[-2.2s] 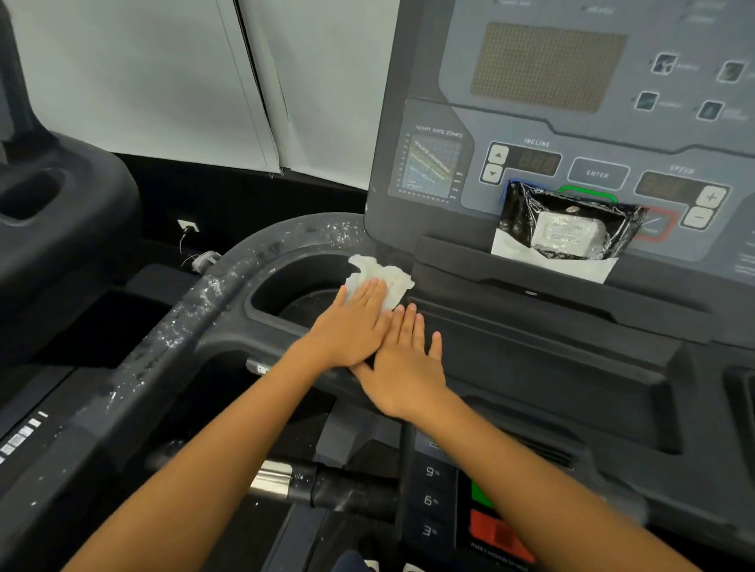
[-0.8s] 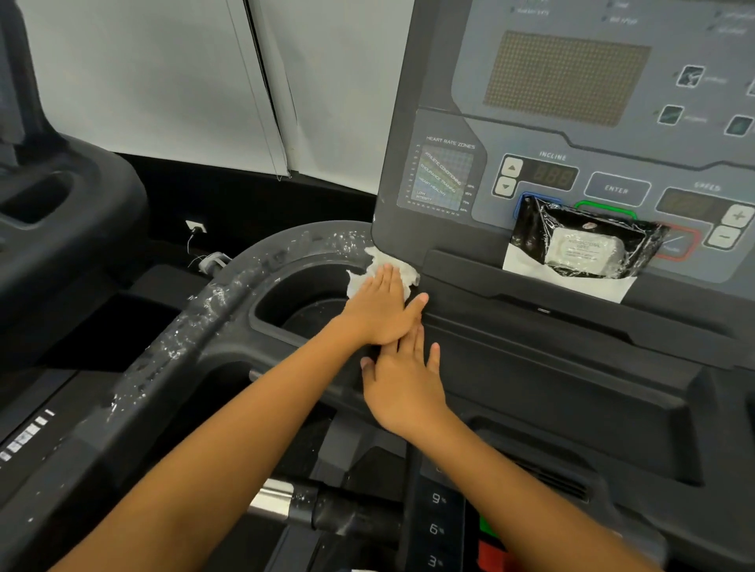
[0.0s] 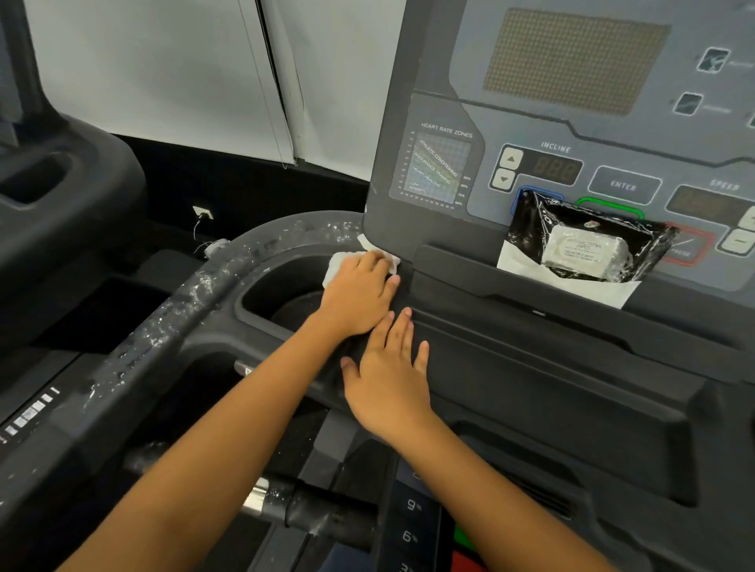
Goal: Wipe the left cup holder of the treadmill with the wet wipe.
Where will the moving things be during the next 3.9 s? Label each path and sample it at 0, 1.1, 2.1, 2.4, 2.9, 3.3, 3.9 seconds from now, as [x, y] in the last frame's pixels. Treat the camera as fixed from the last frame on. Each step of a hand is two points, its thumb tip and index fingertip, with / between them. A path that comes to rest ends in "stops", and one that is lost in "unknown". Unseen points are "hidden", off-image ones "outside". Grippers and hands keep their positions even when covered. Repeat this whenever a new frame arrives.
white wet wipe: [357, 262] [330, 214] [317, 214] [362, 212] [300, 223] [313, 222] [280, 232]
left hand: [397, 278]/[388, 273] [350, 240]/[336, 210] [318, 233]/[302, 207] [381, 244]/[388, 217] [296, 247]/[283, 220] [315, 250]/[298, 220] [301, 264]/[270, 232]
right hand: [347, 353]/[394, 308] [348, 294]/[377, 264] [347, 294]/[376, 263] [348, 294]/[375, 264] [348, 295]/[376, 267] stops

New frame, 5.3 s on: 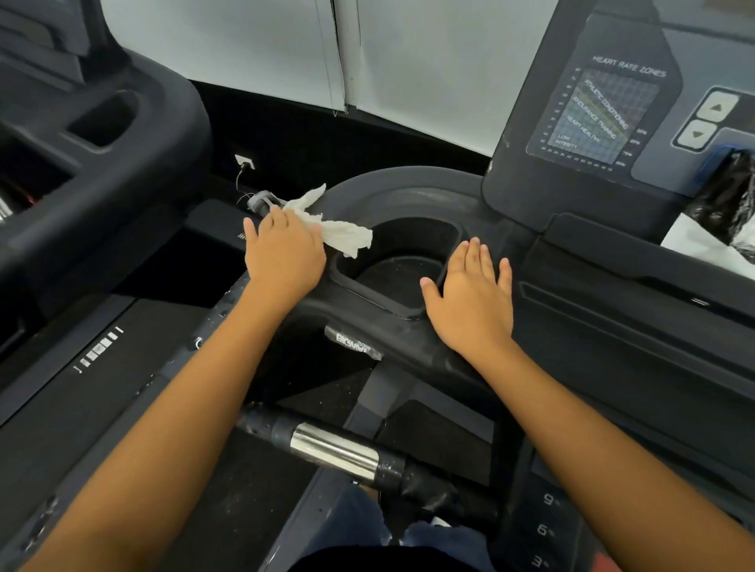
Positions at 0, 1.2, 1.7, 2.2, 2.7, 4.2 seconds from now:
white wet wipe: [324, 226] [279, 229] [289, 244] [301, 261] [314, 280] [418, 294]
left hand: [307, 227]/[279, 212] [325, 275]/[291, 241] [321, 235]/[284, 216] [315, 251]/[272, 232] [319, 287]/[329, 256] [408, 303]/[400, 315]
right hand: [429, 276]/[469, 238] [428, 276]/[470, 239] [426, 276]/[468, 239] [425, 275]/[468, 239] [416, 274]/[415, 221] [458, 249]/[455, 231]

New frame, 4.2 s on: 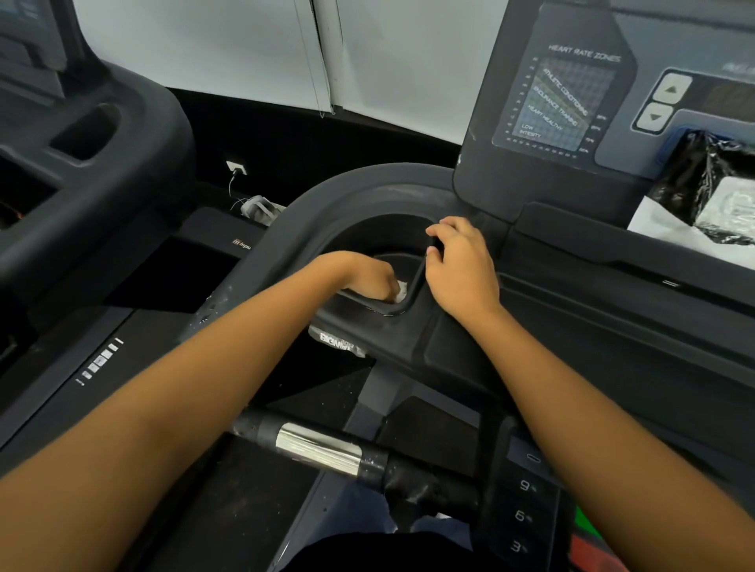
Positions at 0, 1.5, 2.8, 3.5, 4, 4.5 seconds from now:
white wet wipe: [400, 290] [304, 270] [395, 332] [400, 365] [398, 314] [232, 312]
left hand: [390, 300]/[383, 311] [288, 296]/[293, 299] [412, 355]/[414, 361] [410, 381]/[420, 384] [411, 330]/[420, 335] [209, 299]/[215, 314]
right hand: [435, 244]/[432, 226] [436, 248]/[431, 230] [416, 263]/[418, 239] [415, 265]/[421, 247] [415, 267]/[420, 248] [359, 253]/[359, 232]

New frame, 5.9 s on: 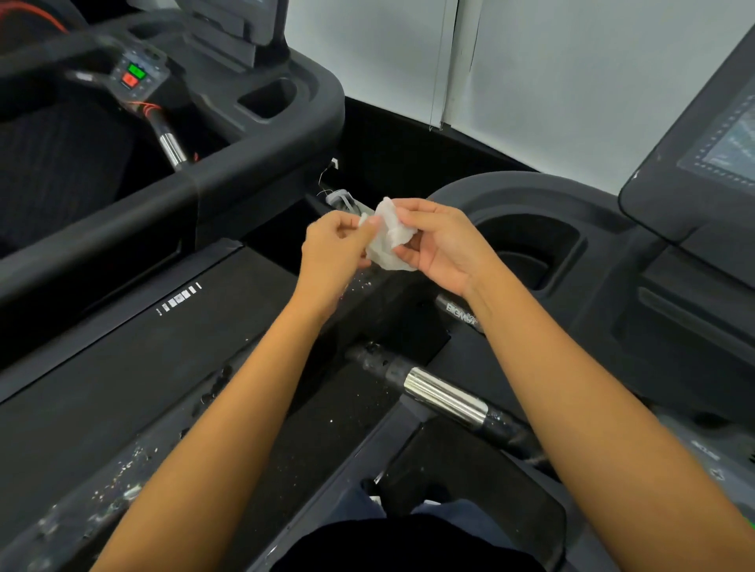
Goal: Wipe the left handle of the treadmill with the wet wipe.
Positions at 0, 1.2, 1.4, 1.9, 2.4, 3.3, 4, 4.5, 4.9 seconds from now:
white wet wipe: [387, 236] [391, 259] [393, 260] [366, 286] [317, 332] [333, 303] [304, 323] [343, 311] [447, 401]
left hand: [377, 215]/[371, 229] [399, 259]/[370, 249] [390, 242]/[372, 249] [378, 279]/[340, 288] [323, 339]/[281, 314] [346, 300]/[325, 280] [318, 315]/[298, 287] [371, 346]/[377, 336] [466, 411]/[453, 385]
right hand: [397, 213]/[383, 208] [416, 232]/[411, 212] [417, 234]/[413, 211] [414, 236]/[412, 212] [415, 235]/[412, 212] [415, 237]/[412, 212] [406, 251]/[413, 223] [459, 319]/[469, 290] [517, 393]/[516, 418]

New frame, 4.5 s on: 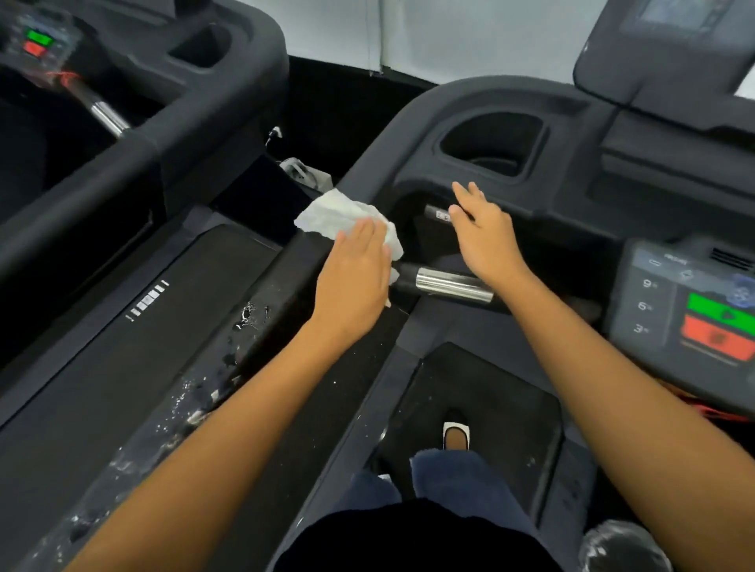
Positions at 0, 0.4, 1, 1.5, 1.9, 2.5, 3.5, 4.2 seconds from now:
white wet wipe: [347, 222] [456, 288] [432, 268] [444, 300] [435, 299] [401, 281] [405, 278] [415, 280]
left hand: [381, 246]/[382, 242] [476, 286]/[457, 276] [443, 308]/[432, 274] [439, 266]/[428, 277] [429, 258]/[418, 279] [423, 262]/[424, 275] [402, 258]/[407, 261] [452, 270]/[456, 282]
right hand: [454, 209]/[456, 184] [515, 265]/[517, 290] [517, 262]/[529, 295] [520, 265]/[530, 293] [521, 261]/[531, 294] [523, 265]/[526, 298] [514, 260]/[526, 302] [512, 258]/[523, 297]

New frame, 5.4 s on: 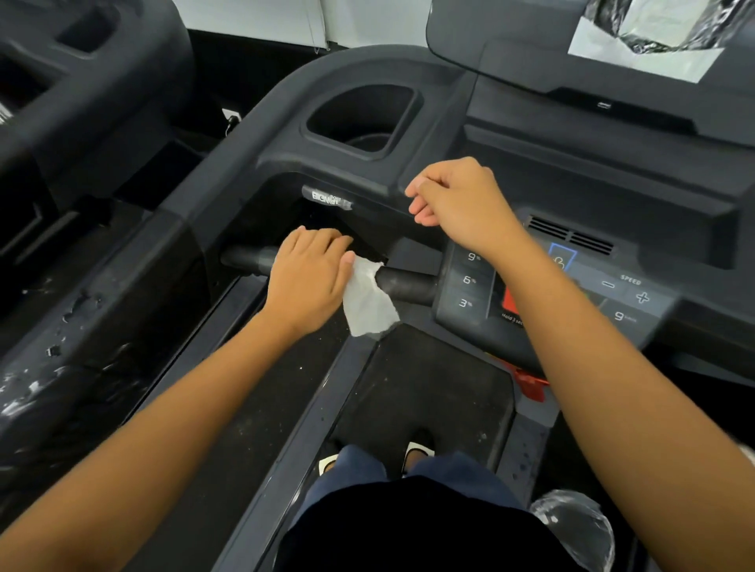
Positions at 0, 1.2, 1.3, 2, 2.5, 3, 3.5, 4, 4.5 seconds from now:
white wet wipe: [366, 297] [427, 239] [430, 251] [339, 295] [373, 272] [399, 289] [415, 288] [402, 286] [329, 277]
left hand: [345, 248]/[343, 242] [478, 242]/[465, 210] [476, 268]/[458, 226] [277, 241]/[331, 254] [423, 294]/[417, 258] [388, 294]/[384, 278] [388, 299]/[396, 284] [387, 305]/[396, 286] [329, 290]/[321, 263]
right hand: [425, 185]/[409, 201] [466, 110]/[443, 122] [458, 121]/[436, 133] [438, 136]/[414, 149] [455, 141]/[429, 155] [464, 152]/[440, 166] [418, 151]/[397, 167] [427, 150]/[405, 165] [374, 179]/[355, 191]

